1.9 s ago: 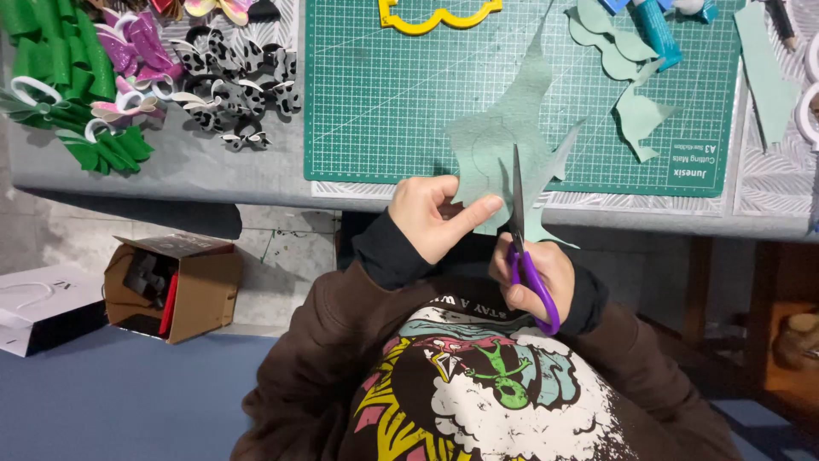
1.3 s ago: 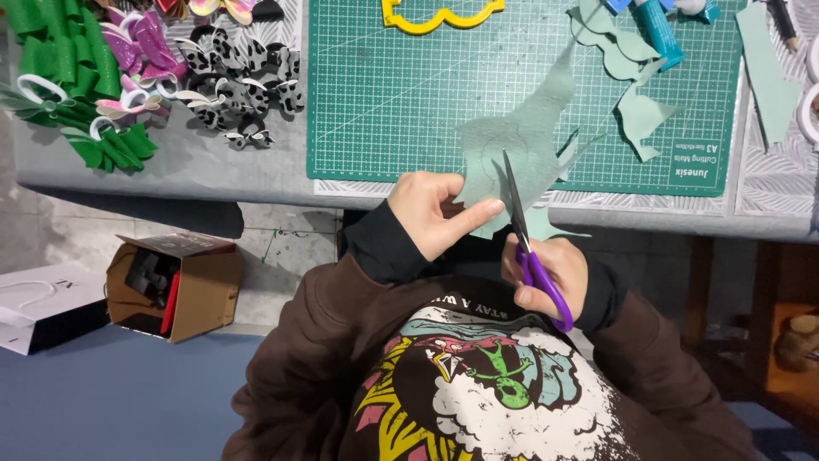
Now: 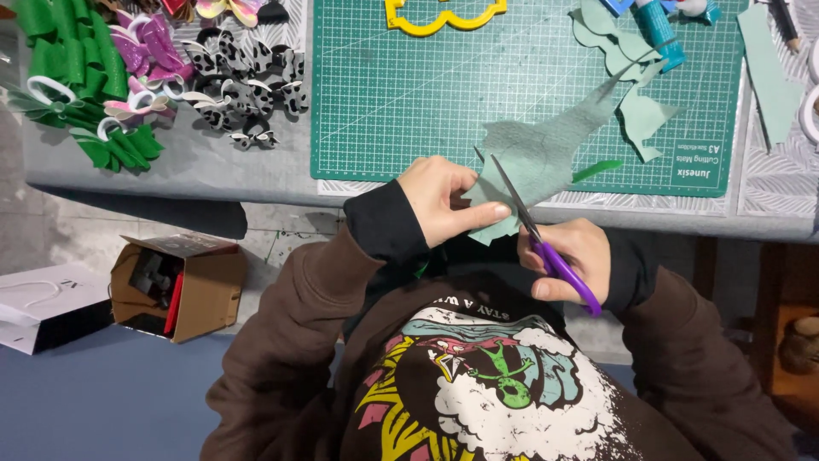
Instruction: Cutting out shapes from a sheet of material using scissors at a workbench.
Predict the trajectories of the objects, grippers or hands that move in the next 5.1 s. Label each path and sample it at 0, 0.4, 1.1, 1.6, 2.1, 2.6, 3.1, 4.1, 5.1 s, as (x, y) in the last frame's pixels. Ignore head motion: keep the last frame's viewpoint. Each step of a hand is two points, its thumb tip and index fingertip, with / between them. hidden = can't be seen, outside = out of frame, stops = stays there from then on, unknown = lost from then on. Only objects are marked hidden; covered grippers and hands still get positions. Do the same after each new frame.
purple-handled scissors: (537, 239) (539, 238) (542, 234) (521, 233) (521, 236) (520, 236) (514, 238) (520, 238) (527, 241)
mint green sheet of material: (527, 160) (528, 160) (528, 153) (515, 158) (515, 160) (513, 161) (509, 164) (508, 181) (510, 183)
left hand: (503, 213)/(438, 210) (504, 212)/(448, 214) (501, 188)/(488, 190) (501, 195)/(473, 212) (503, 199)/(498, 201) (501, 199)/(492, 209) (494, 176)/(498, 159) (502, 192)/(504, 180) (502, 197)/(509, 186)
right hand: (530, 294)/(547, 266) (534, 293)/(557, 265) (531, 287)/(555, 265) (505, 287)/(502, 274) (500, 282)/(502, 272) (497, 276)/(504, 274) (492, 280)/(506, 273) (499, 285)/(484, 268) (510, 285)/(494, 263)

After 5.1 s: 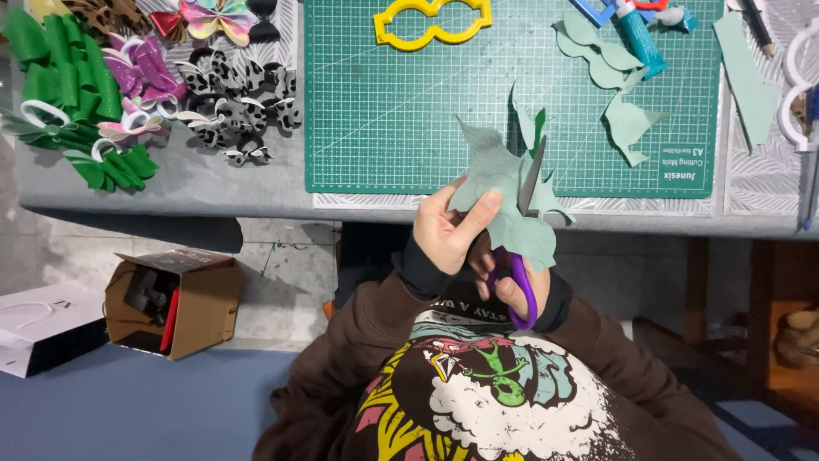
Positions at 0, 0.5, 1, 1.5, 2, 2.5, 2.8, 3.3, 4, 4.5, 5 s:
purple-handled scissors: (518, 243) (519, 237) (522, 235) (523, 235) (523, 237) (524, 240) (528, 242) (527, 236) (532, 234) (537, 234) (540, 231)
mint green sheet of material: (500, 187) (494, 186) (492, 189) (490, 191) (499, 194) (495, 201) (493, 205) (488, 212) stops
left hand: (492, 201)/(500, 190) (485, 195)/(494, 179) (486, 198)/(495, 195) (482, 192)/(495, 191) (492, 196)/(495, 199) (490, 197)/(496, 194) (489, 200)/(494, 203) stops
right hand: (503, 287)/(487, 266) (504, 291)/(503, 278) (511, 291)/(504, 280) (510, 291)/(497, 281) (513, 290)/(494, 262) (514, 291)/(498, 235) (517, 294)/(533, 278) (519, 294)/(529, 264) (529, 293)/(544, 264) (533, 290)/(553, 262) (533, 286)/(558, 261)

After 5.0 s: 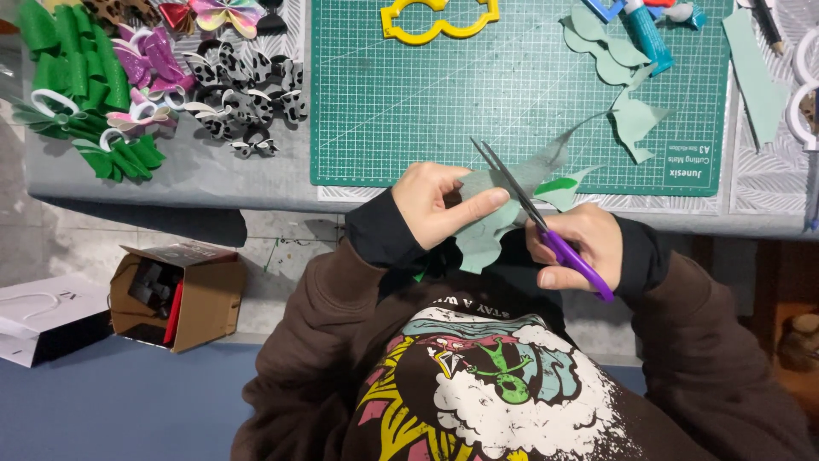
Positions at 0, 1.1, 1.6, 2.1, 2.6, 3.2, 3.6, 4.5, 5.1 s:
purple-handled scissors: (544, 229) (520, 215) (528, 212) (544, 201) (546, 201) (546, 201) (546, 197) (536, 167) (550, 171)
mint green sheet of material: (491, 211) (498, 209) (479, 187) (470, 187) (469, 187) (470, 187) (471, 185) (466, 183) (480, 180)
left hand: (500, 200)/(492, 202) (499, 189)/(501, 188) (483, 168)/(458, 174) (482, 164)/(453, 168) (482, 162)/(465, 172) (487, 162)/(486, 162) (488, 161)/(473, 168) (484, 160)/(457, 173) (470, 194)/(461, 149)
right hand: (536, 284)/(561, 259) (497, 268)/(489, 249) (516, 263)/(529, 247) (537, 255)/(562, 232) (542, 258)/(564, 228) (542, 256)/(560, 229) (538, 251)/(566, 228) (518, 217)/(540, 208) (519, 214)/(525, 201)

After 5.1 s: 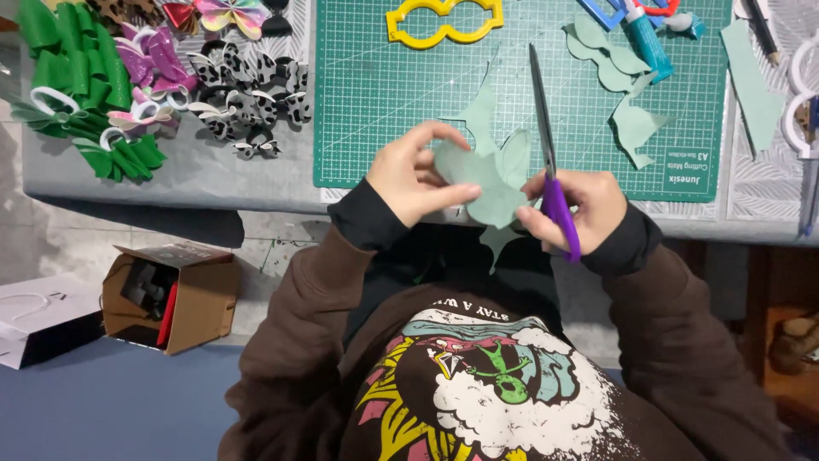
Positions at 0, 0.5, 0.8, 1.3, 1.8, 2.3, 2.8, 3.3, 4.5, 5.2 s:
purple-handled scissors: (552, 172) (578, 164) (559, 240) (512, 233) stops
mint green sheet of material: (482, 179) (497, 149) (489, 132) (502, 142) (504, 144) (504, 144) (493, 149) (489, 158) (496, 154) (498, 150)
left hand: (473, 193)/(464, 148) (487, 201)/(490, 196) (482, 180)/(476, 187) (496, 193)/(487, 194) (496, 195)/(483, 196) (498, 197)/(488, 200) (499, 198)/(476, 213) (505, 204)/(488, 217) (503, 199)/(479, 209) (496, 197)/(482, 177)
right hand: (520, 214)/(526, 201) (530, 196)/(534, 187) (540, 295)/(535, 276) (489, 286)/(503, 268) (488, 285)/(504, 268) (487, 285)/(506, 270) (492, 284)/(501, 268) (494, 288)/(488, 269) (498, 288)/(496, 266) (493, 287)/(504, 274)

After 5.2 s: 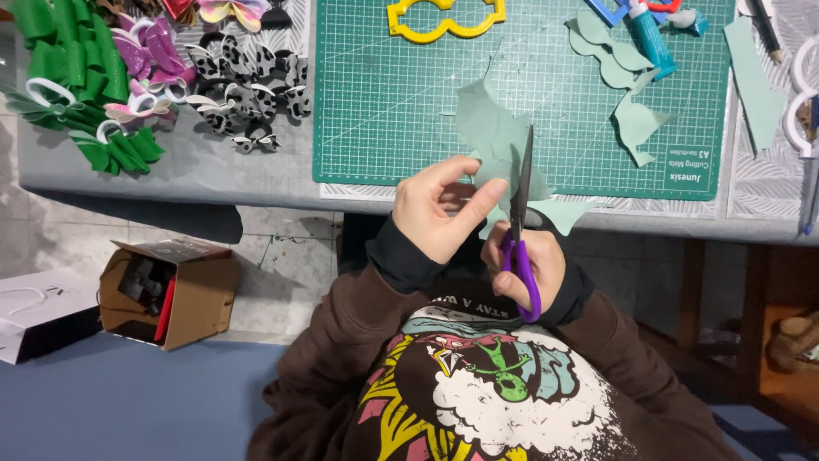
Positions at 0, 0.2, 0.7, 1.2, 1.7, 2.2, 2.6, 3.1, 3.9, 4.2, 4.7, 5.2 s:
purple-handled scissors: (517, 228) (517, 228) (521, 225) (524, 229) (525, 229) (527, 232) (526, 232) (531, 234) (535, 229) (535, 228) (522, 222) (526, 225)
mint green sheet of material: (499, 143) (499, 144) (502, 149) (503, 150) (512, 153) (513, 153) (515, 157) (518, 158) (526, 161) stops
left hand: (498, 190)/(483, 171) (497, 187)/(480, 157) (501, 193)/(462, 132) (494, 190)/(464, 117) (498, 199)/(482, 107) (496, 200)/(485, 104) (495, 199)/(498, 104) (495, 203)/(505, 103) (503, 204)/(514, 100) (497, 185)/(484, 176) (502, 177)/(498, 172) (503, 179)/(504, 168)
right hand: (494, 281)/(505, 269) (492, 281)/(502, 268) (503, 277)/(508, 264) (501, 284)/(516, 269) (507, 286)/(517, 266) (510, 289)/(530, 272) (511, 289)/(523, 264) (519, 292)/(544, 270) (526, 286)/(549, 261) (522, 284)/(547, 261) (504, 278)/(516, 263) (512, 282)/(515, 265)

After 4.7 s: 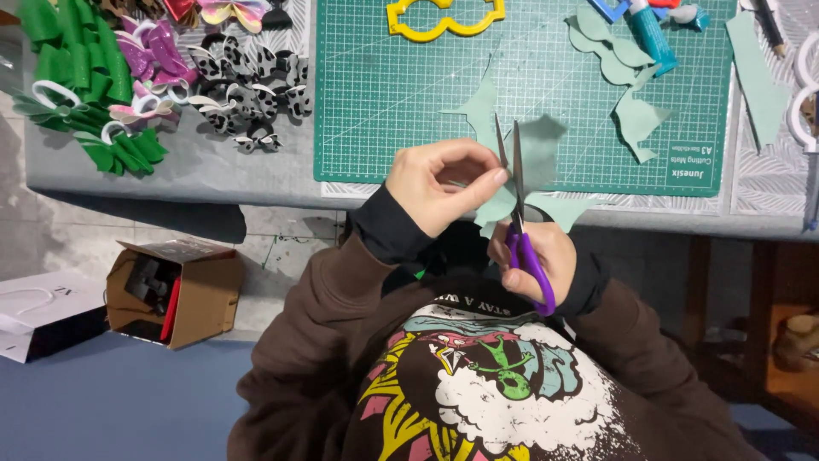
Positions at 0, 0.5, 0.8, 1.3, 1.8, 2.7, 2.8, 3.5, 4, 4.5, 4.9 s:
purple-handled scissors: (520, 224) (524, 227) (524, 223) (523, 223) (523, 221) (525, 212) (524, 212) (528, 214) stops
left hand: (499, 179)/(495, 174) (501, 181)/(501, 170) (503, 190)/(502, 181) (505, 189)/(501, 182) (507, 178)/(506, 164) stops
right hand: (501, 280)/(514, 265) (510, 284)/(514, 267) (503, 281)/(504, 259) (499, 273)/(507, 261) (499, 276)/(503, 255) (509, 268)/(488, 196) (506, 271)/(491, 245) (508, 277)/(501, 256) (505, 269)/(493, 250) (512, 272)/(502, 251) (513, 271)/(513, 260)

